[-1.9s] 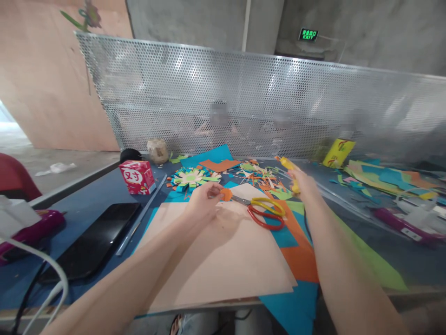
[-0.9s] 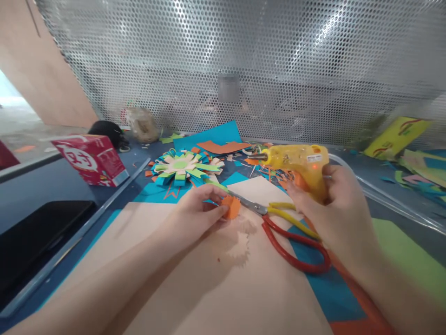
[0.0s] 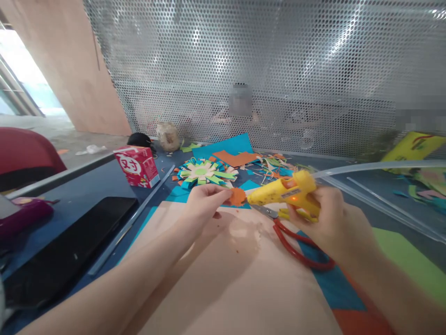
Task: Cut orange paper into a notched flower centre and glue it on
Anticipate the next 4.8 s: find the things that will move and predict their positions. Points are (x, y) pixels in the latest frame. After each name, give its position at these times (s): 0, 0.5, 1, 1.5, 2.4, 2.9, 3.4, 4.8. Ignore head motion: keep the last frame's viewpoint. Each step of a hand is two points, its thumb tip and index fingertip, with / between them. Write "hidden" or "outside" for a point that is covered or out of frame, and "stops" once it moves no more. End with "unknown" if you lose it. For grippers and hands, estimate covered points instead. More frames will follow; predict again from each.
yellow hot glue gun: (287, 191) (287, 190) (286, 190) (286, 189) (289, 184) (285, 187) (285, 189) (297, 191)
small orange notched paper circle: (237, 196) (239, 196) (242, 201) (245, 204) (242, 198) (235, 192) (238, 195) (235, 185)
left hand: (235, 192)/(231, 198) (238, 191)/(236, 197) (241, 192)/(240, 200) (244, 195)/(242, 204) (238, 191)/(239, 198) (233, 186)/(232, 191) (235, 189)/(236, 195) (229, 179)/(228, 185)
right hand: (291, 206)/(305, 199) (292, 207)/(305, 203) (294, 206)/(305, 202) (294, 205)/(306, 201) (299, 201)/(309, 203) (297, 204)/(306, 207) (297, 207)/(304, 211) (305, 196)/(310, 205)

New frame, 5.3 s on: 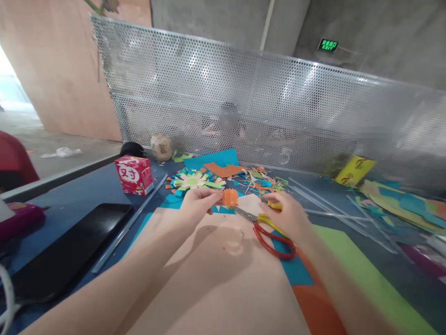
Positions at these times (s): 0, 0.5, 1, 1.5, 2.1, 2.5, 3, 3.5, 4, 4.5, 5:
yellow hot glue gun: (275, 204) (290, 213) stops
small orange notched paper circle: (230, 197) (231, 199) (227, 190) (213, 182) (217, 187) (229, 201) (235, 213) stops
left hand: (225, 193)/(225, 198) (226, 194)/(227, 199) (221, 186)/(221, 189) (208, 178)/(209, 182) (212, 185)/(213, 187) (222, 201)/(223, 202) (229, 209)/(229, 211) unknown
right hand: (263, 205)/(265, 200) (244, 213)/(242, 215) (236, 222)/(232, 222) (286, 182)/(285, 180) (233, 233)/(224, 234) (243, 249)/(226, 233) (231, 284)/(226, 240) (241, 287)/(228, 258) (220, 276)/(221, 235) (224, 306)/(211, 272) outside/(201, 294)

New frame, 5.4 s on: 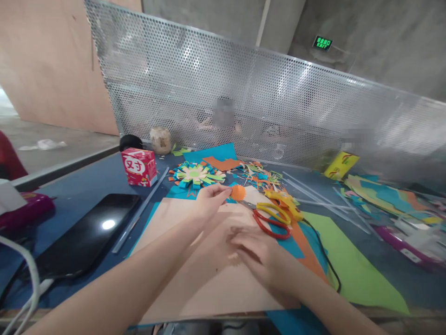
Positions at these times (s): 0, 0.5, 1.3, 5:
small orange notched paper circle: (238, 193) (246, 195) (246, 195) (227, 239)
left hand: (234, 190)/(232, 192) (237, 192)/(240, 194) (240, 192)/(242, 193) unknown
right hand: (240, 248)/(227, 243) (252, 193)/(251, 206) (248, 205)/(245, 205) (245, 259)/(225, 241)

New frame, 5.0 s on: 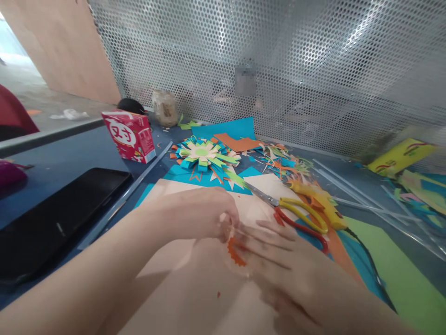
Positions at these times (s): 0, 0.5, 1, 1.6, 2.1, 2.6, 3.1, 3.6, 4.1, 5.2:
small orange notched paper circle: (237, 251) (239, 250) (240, 250) (263, 212) (265, 183) (257, 193) (259, 200) (256, 182) (254, 186) (251, 202)
pale peach notched paper circle: (240, 258) (240, 255) (242, 250) (268, 212) (270, 182) (262, 191) (264, 199) (264, 181) (261, 186) (259, 206)
right hand: (262, 288)/(233, 253) (272, 281)/(244, 241) (258, 252)/(245, 226) (269, 213)/(271, 196) (267, 185)/(273, 188) (260, 185)/(260, 194) (260, 186)/(254, 191) (260, 191)/(259, 189) (260, 197)/(257, 196) (255, 196)/(263, 208)

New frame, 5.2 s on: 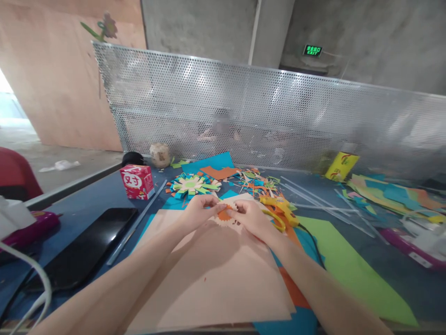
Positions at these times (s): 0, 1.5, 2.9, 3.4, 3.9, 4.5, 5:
small orange notched paper circle: (224, 214) (228, 205) stops
pale peach notched paper circle: (224, 213) (228, 204) stops
right hand: (227, 209)/(233, 217) (231, 202)/(237, 212) (228, 206)/(226, 207) stops

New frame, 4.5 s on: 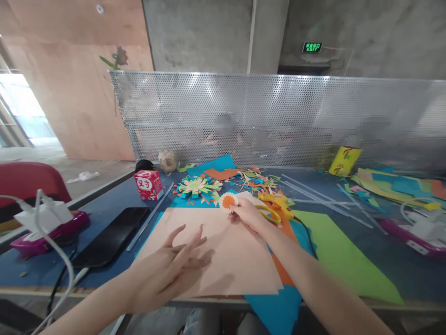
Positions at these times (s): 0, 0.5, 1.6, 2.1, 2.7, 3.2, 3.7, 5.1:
left hand: (192, 278)/(206, 233) (195, 273)/(212, 231) (296, 325)/(313, 315) unknown
right hand: (225, 204)/(224, 204) (225, 204)/(225, 204) (226, 203)/(224, 204) (224, 205)/(222, 204) (230, 197)/(228, 199) (229, 198)/(237, 203) stops

